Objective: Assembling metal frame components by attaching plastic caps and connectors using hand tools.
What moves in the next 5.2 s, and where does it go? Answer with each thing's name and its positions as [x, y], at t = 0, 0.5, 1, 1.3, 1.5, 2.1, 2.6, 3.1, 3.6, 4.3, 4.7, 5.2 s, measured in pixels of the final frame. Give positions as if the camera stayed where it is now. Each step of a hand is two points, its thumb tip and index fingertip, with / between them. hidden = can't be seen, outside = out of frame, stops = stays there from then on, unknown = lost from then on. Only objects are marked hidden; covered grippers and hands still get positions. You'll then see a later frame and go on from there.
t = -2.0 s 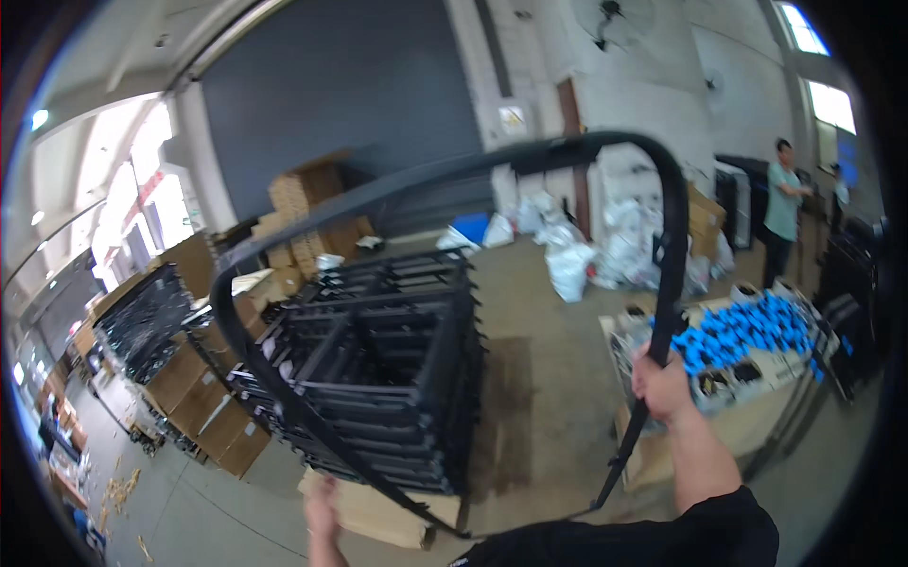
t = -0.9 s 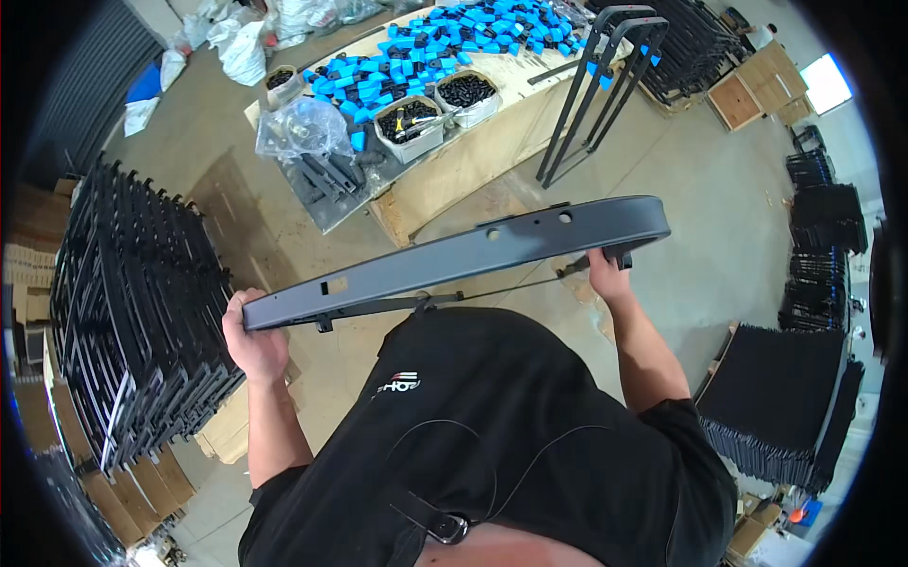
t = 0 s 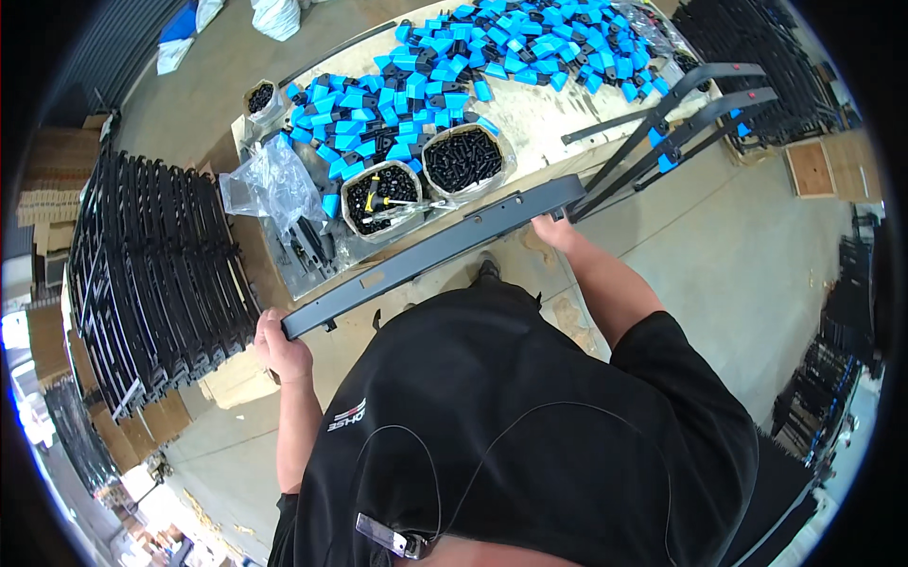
black U-shaped metal frame: [433, 251] [400, 189] [382, 194] [379, 226] stops
left hand: [272, 315]/[286, 323] [233, 269]/[235, 270] [271, 238]/[276, 243] [256, 285]/[260, 283] [282, 290]/[286, 290] [261, 185]/[266, 186] [396, 201]/[415, 185] [393, 195]/[400, 190] [399, 201]/[414, 193] [406, 186]/[421, 171] [397, 193]/[415, 180] [301, 168]/[306, 161]
right hand: [523, 207]/[527, 205] [581, 161]/[583, 153] [259, 120]/[275, 102] [319, 143]/[330, 135] [341, 154]/[355, 152] [353, 146]/[375, 145] [352, 149]/[367, 141] [351, 156]/[368, 149] [345, 158]/[361, 150] unknown

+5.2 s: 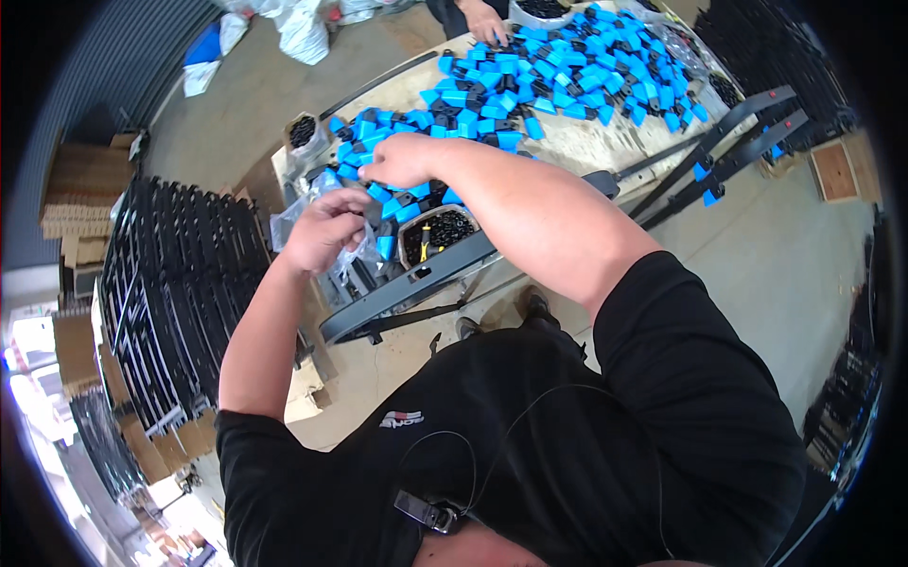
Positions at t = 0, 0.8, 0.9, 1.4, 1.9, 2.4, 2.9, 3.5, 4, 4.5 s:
handful of black bolts: hidden hidden hidden hidden hidden [534, 214] [528, 256] [540, 291] hidden hidden
left hand: [362, 220]/[366, 212] [368, 249]/[361, 240] [371, 250]/[363, 241] [373, 255]/[370, 246] [375, 254]/[370, 245] [374, 254]/[369, 245] [416, 286]/[411, 276] [428, 321]/[424, 319] [297, 294]/[296, 292] [347, 236]/[348, 230]
right hand: [359, 180]/[386, 179] [505, 218]/[505, 206] [512, 208]/[513, 189] [517, 203]/[514, 199] [515, 201]/[513, 199] [532, 187]/[528, 199] [523, 233]/[512, 243] [524, 263]/[546, 295] [354, 104]/[385, 126] [380, 136]/[414, 149]

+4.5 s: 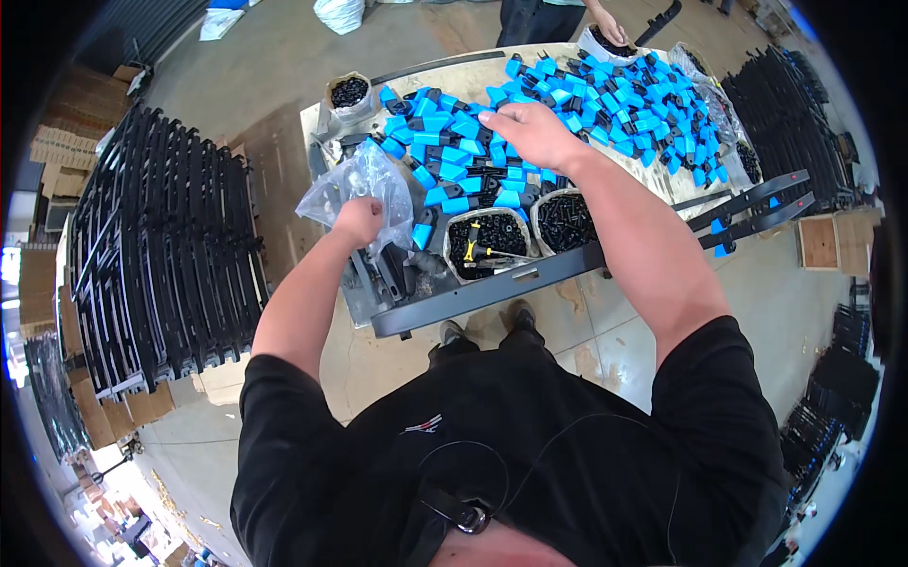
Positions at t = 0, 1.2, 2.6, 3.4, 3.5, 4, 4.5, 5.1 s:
blue and black plastic cap: hidden hidden [503, 380] [550, 320] [568, 323] [591, 336] [609, 308] [627, 278]
handful of black bolts: hidden hidden hidden [684, 300] [680, 293] [665, 289] [660, 287] [646, 280]
left hand: [378, 214]/[378, 208] [401, 197]/[402, 183] [497, 397]/[463, 352] [522, 290]/[527, 297] [541, 296]/[544, 299] [566, 304]/[566, 315] [555, 371]/[545, 378] [627, 280]/[613, 273]
right hand: [480, 117]/[506, 142] [485, 124]/[499, 132] [532, 33]/[542, 84] [682, 281]/[684, 287] [678, 277]/[676, 284] [661, 274]/[667, 294] [656, 274]/[661, 290] [641, 268]/[638, 276]

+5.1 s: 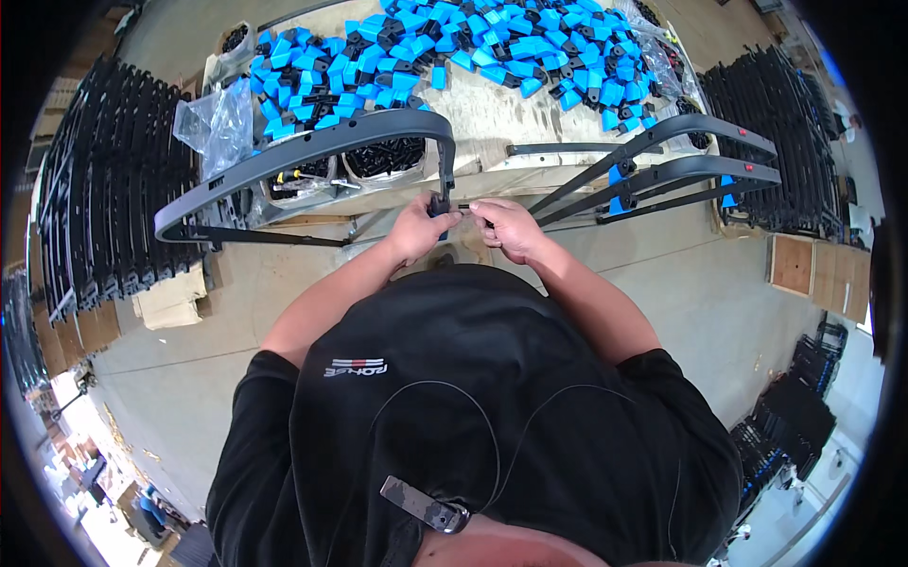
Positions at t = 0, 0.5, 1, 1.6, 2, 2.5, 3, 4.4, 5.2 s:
blue and black plastic cap: [438, 210] [452, 207] [453, 204] [451, 198] [451, 197] [450, 188] stops
handful of black bolts: [484, 221] hidden hidden hidden hidden [489, 202] [464, 215] hidden hidden
left hand: [457, 218]/[448, 210] [462, 207]/[457, 204] [460, 212]/[457, 203] [454, 203]/[455, 198] [452, 201]/[451, 199] [446, 213]/[435, 205] [455, 233]/[456, 217] [427, 175]/[428, 195] [428, 177]/[429, 192]
right hand: [476, 206]/[473, 215] [475, 181]/[470, 193] [467, 175]/[462, 190] [459, 168]/[453, 195] [456, 164]/[453, 193] [488, 160]/[481, 190] [484, 173]/[459, 195] [452, 190]/[461, 185] [451, 190]/[461, 186]

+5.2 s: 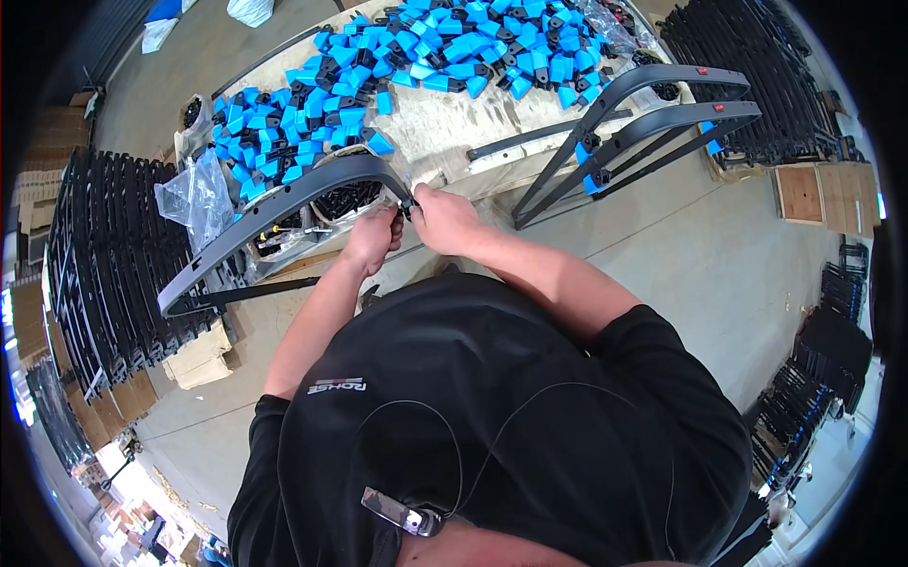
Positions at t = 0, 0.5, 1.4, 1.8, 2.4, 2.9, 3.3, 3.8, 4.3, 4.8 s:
blue and black plastic cap: hidden hidden hidden hidden hidden hidden hidden [257, 257] [262, 334] [255, 331]
handful of black bolts: hidden hidden hidden hidden hidden hidden hidden [341, 302] [251, 347] hidden
left hand: [394, 204]/[398, 218] [397, 205]/[397, 222] [397, 206]/[397, 221] [392, 215]/[391, 214] [397, 204]/[400, 215] [390, 216]/[388, 208] [254, 223]/[251, 213] [260, 268]/[255, 253] [249, 351]/[240, 335] [239, 339]/[236, 330]
right hand: [415, 213]/[425, 205] [416, 212]/[426, 205] [418, 212]/[425, 203] [416, 212]/[425, 204] [418, 211]/[425, 203] [419, 212]/[429, 205] [465, 249]/[463, 254] [335, 282]/[332, 296] [255, 321]/[241, 333] [244, 323]/[243, 330]

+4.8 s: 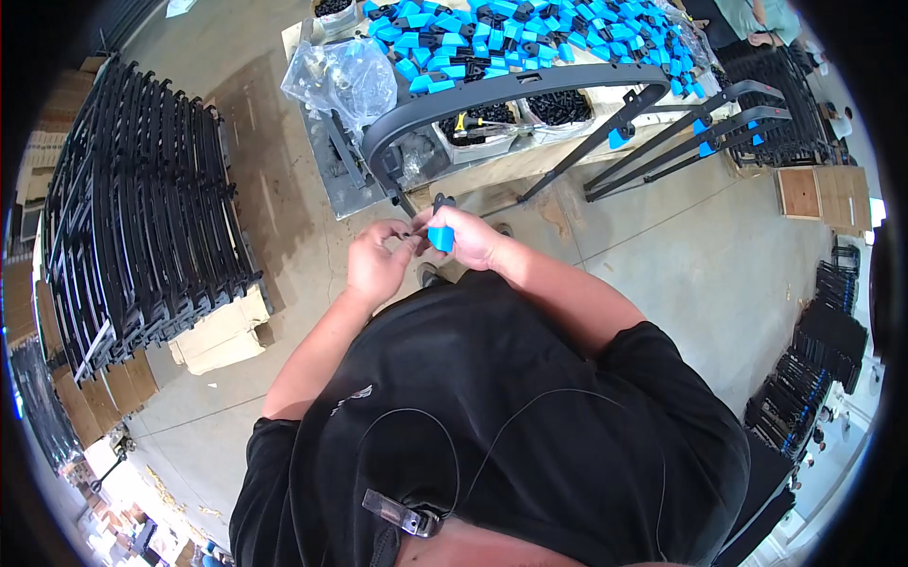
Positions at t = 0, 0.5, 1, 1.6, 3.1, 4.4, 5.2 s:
blue and black plastic cap: [441, 231] [404, 216] [405, 219] [405, 217] [406, 219] [399, 214] [407, 205]
left hand: [410, 242]/[407, 230] [378, 210]/[378, 208] [369, 198]/[376, 201] [379, 203]/[382, 205] [368, 193]/[379, 204] [373, 194]/[379, 212] [368, 167]/[353, 167]
right hand: [428, 219]/[415, 231] [393, 235]/[400, 221] [393, 230]/[398, 214] [404, 225]/[402, 221] [405, 219]/[404, 217] [410, 221]/[406, 214] [524, 233]/[520, 237]

